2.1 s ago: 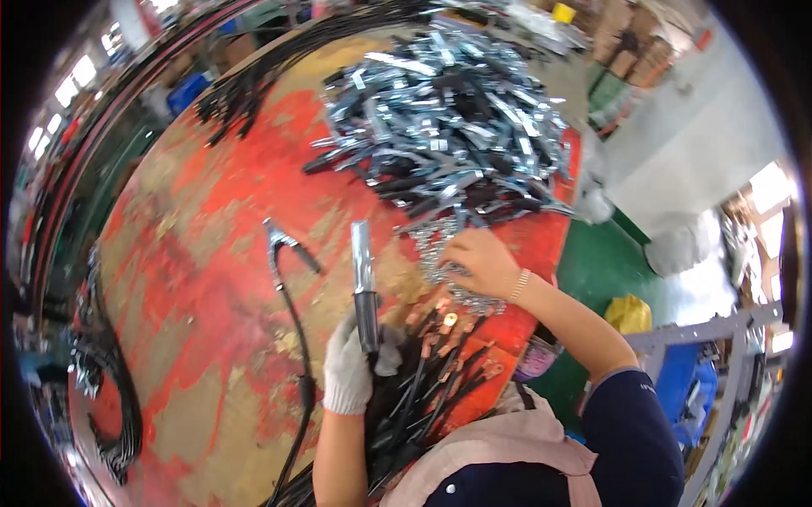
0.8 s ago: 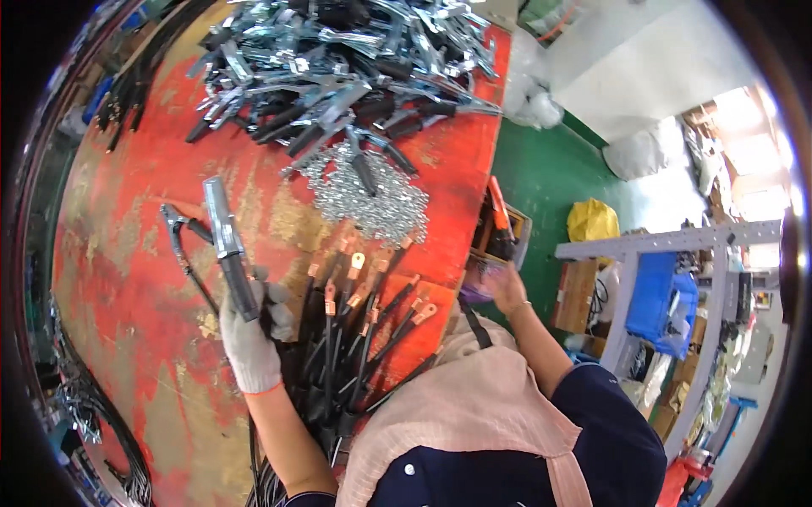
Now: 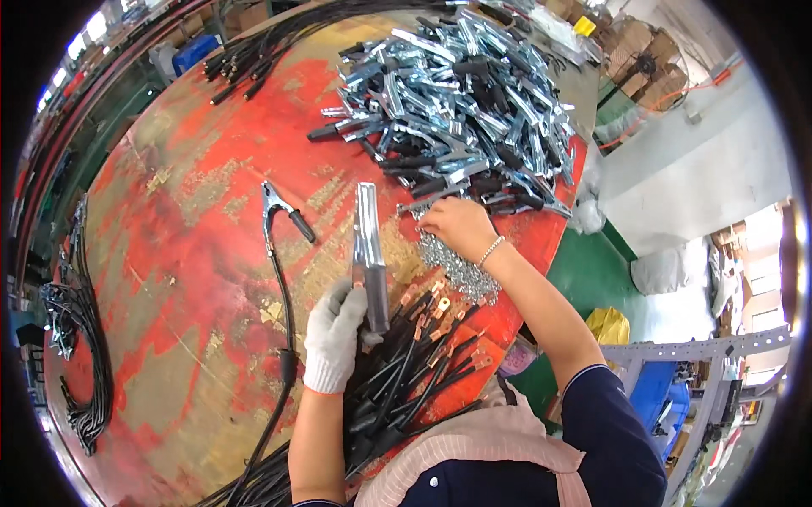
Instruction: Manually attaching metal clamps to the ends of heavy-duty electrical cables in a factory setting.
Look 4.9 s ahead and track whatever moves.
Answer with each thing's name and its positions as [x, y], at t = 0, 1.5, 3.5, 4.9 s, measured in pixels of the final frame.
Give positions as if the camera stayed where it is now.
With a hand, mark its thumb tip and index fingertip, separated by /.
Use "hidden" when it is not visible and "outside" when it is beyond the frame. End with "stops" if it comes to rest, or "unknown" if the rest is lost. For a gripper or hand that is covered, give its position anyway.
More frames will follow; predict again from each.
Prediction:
metal clamp with black grip: [369, 253] [418, 254] [390, 241] [385, 240]
left hand: [358, 290]/[369, 290] [388, 295]/[396, 286] [372, 292]/[369, 272] [368, 291]/[369, 271]
right hand: [427, 231]/[429, 231] [404, 266]/[390, 264] [371, 277]/[367, 264] [369, 278]/[363, 265]

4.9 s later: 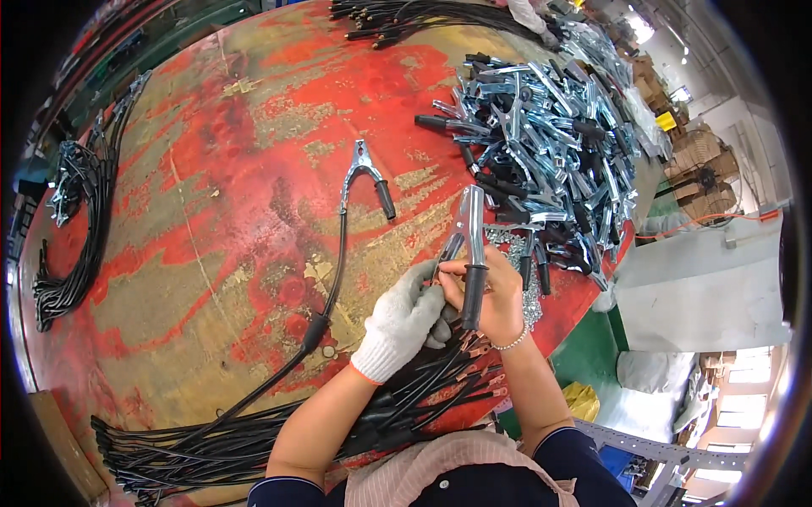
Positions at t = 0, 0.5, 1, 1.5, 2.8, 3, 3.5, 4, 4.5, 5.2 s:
metal clamp with black grip: [469, 250] [471, 251] [470, 251] [471, 251] [382, 200] [390, 187] [325, 195] stops
black cable with copper lug: [388, 390] [387, 391] [388, 391] [387, 391] [346, 336] [344, 268] [304, 251] [337, 309] stops
left hand: [437, 290]/[437, 271] [440, 288]/[439, 271] [440, 289]/[439, 272] [439, 291]/[434, 271] [362, 251]/[363, 232] [366, 231]/[363, 217] [315, 225]/[300, 209] [334, 345]/[304, 313] [381, 346]/[363, 316] [377, 341]/[358, 309]
right hand: [444, 279]/[449, 265] [444, 278]/[452, 264] [443, 279]/[453, 265] [445, 276]/[453, 268] [522, 342]/[526, 334] [517, 352]/[536, 338] [497, 349]/[515, 332] [496, 346]/[509, 331] stops

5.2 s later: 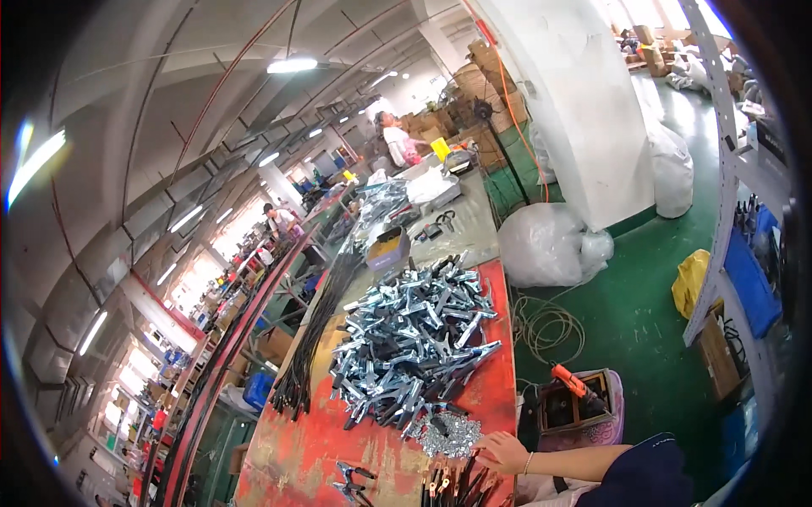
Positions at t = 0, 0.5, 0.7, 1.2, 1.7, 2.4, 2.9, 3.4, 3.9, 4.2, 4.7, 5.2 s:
metal clamp with black grip: hidden hidden hidden hidden hidden hidden hidden hidden hidden hidden [390, 372] [446, 421]
left hand: outside outside outside outside outside outside [441, 492]/[438, 489] [402, 487]/[403, 488] [421, 483]/[420, 483] [407, 486]/[407, 486] [407, 479]/[415, 480] [405, 481]/[416, 480]
right hand: [478, 461]/[474, 448] [477, 456]/[475, 445] [491, 439]/[490, 430] [502, 424]/[500, 410] [493, 447]/[490, 431] [491, 453]/[486, 439] [499, 449]/[493, 438] [488, 456]/[483, 444] [401, 367]/[389, 351] [373, 376]/[367, 355] [387, 373]/[384, 376] [450, 407]/[432, 408]

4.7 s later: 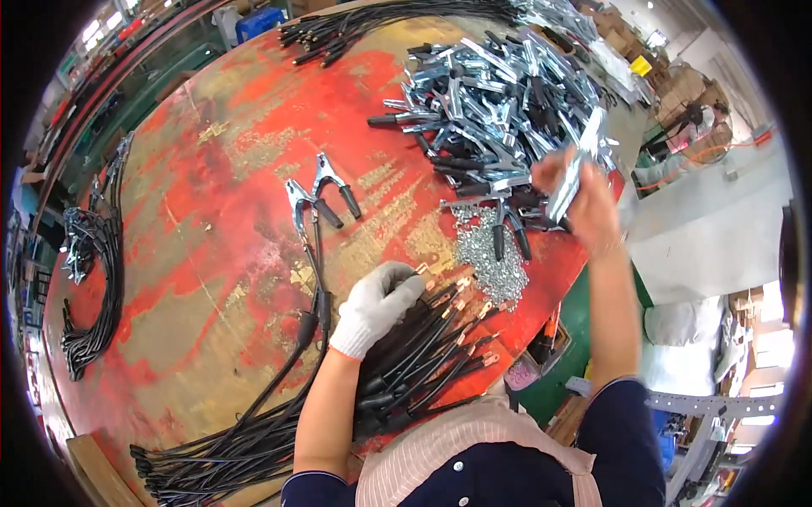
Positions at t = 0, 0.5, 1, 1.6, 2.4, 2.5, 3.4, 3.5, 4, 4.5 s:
metal clamp with black grip: [577, 165] [537, 266] [492, 282] [491, 294] [491, 296] [488, 290] [449, 252] [455, 257] [470, 270] [483, 269]
black cable with copper lug: [410, 279] [415, 283] [418, 297] [428, 302] [435, 300] [433, 296] [419, 271] [422, 273] [432, 282] [452, 285]
left hand: [418, 280]/[415, 282] [419, 284]/[423, 288] [428, 301]/[423, 299] [433, 310]/[426, 304] [439, 303]/[442, 284] [429, 305]/[434, 288] [416, 275]/[416, 269] [420, 283]/[421, 275] [427, 291]/[429, 281] [438, 290]/[439, 274]
right hand: [579, 164]/[554, 152] [560, 262]/[537, 235] [507, 279]/[490, 254] [493, 303]/[487, 268] [496, 306]/[484, 272] [484, 297]/[475, 268] [454, 227]/[458, 214] [451, 242]/[444, 237] [451, 277]/[444, 259] [466, 255]/[462, 252]

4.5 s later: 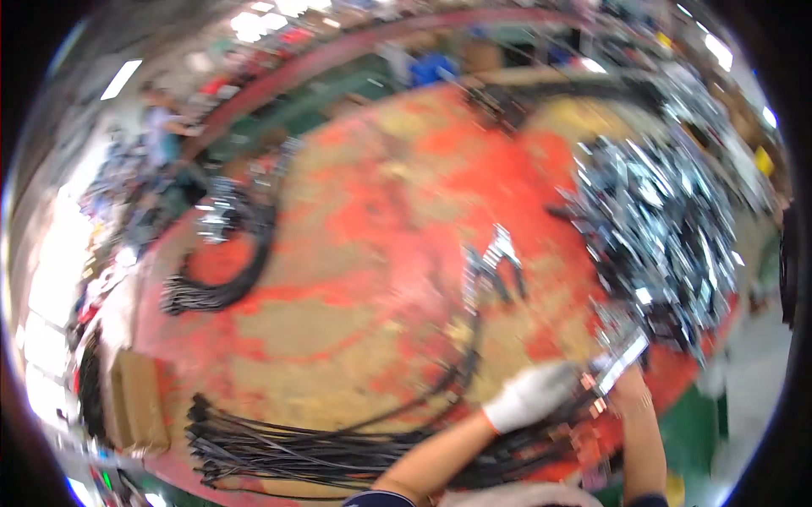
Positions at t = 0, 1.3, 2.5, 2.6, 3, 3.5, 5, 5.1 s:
metal clamp with black grip: [610, 373] [571, 330] [564, 330] [567, 333] [569, 334] [563, 333] [568, 337] [572, 340]
black cable with copper lug: [584, 380] [555, 352] [544, 348] [545, 349] [545, 352] [545, 347] [544, 353] [549, 352]
left hand: [572, 382]/[576, 368] [557, 355]/[557, 337] [546, 355]/[546, 337] [548, 355]/[545, 337] stops
right hand: [600, 356]/[597, 352] [587, 360]/[592, 355] [568, 349]/[573, 339] [562, 353]/[567, 343] [557, 351]/[562, 344] [553, 354]/[563, 343] [558, 365]/[559, 347] [564, 362]/[563, 347]

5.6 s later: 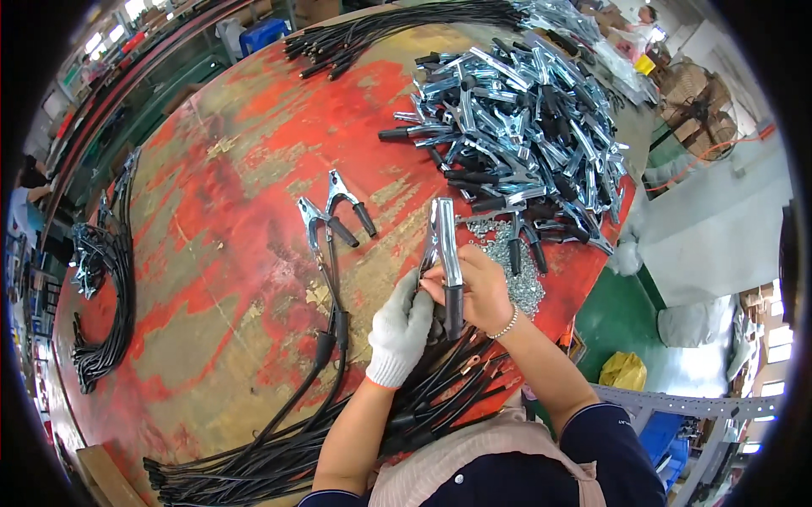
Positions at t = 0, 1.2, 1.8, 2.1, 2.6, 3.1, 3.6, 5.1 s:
metal clamp with black grip: [447, 262] [447, 262] [448, 262] [449, 263] [450, 262] [450, 263] [449, 262] [427, 263]
black cable with copper lug: [420, 285] [422, 287] [423, 287] [425, 286] [424, 286] [424, 287] [425, 286] [402, 375]
left hand: [422, 292]/[414, 271] [427, 295]/[421, 274] [424, 292]/[418, 272] [430, 294]/[425, 272] [429, 295]/[424, 275] [427, 295]/[422, 274] [428, 296]/[421, 274] [424, 296]/[430, 277]
right hand: [430, 284]/[432, 272] [433, 284]/[437, 271] [435, 284]/[435, 271] [438, 282]/[439, 270] [438, 283]/[441, 273] [436, 284]/[440, 272] [435, 287]/[439, 272] [451, 253]/[427, 262]

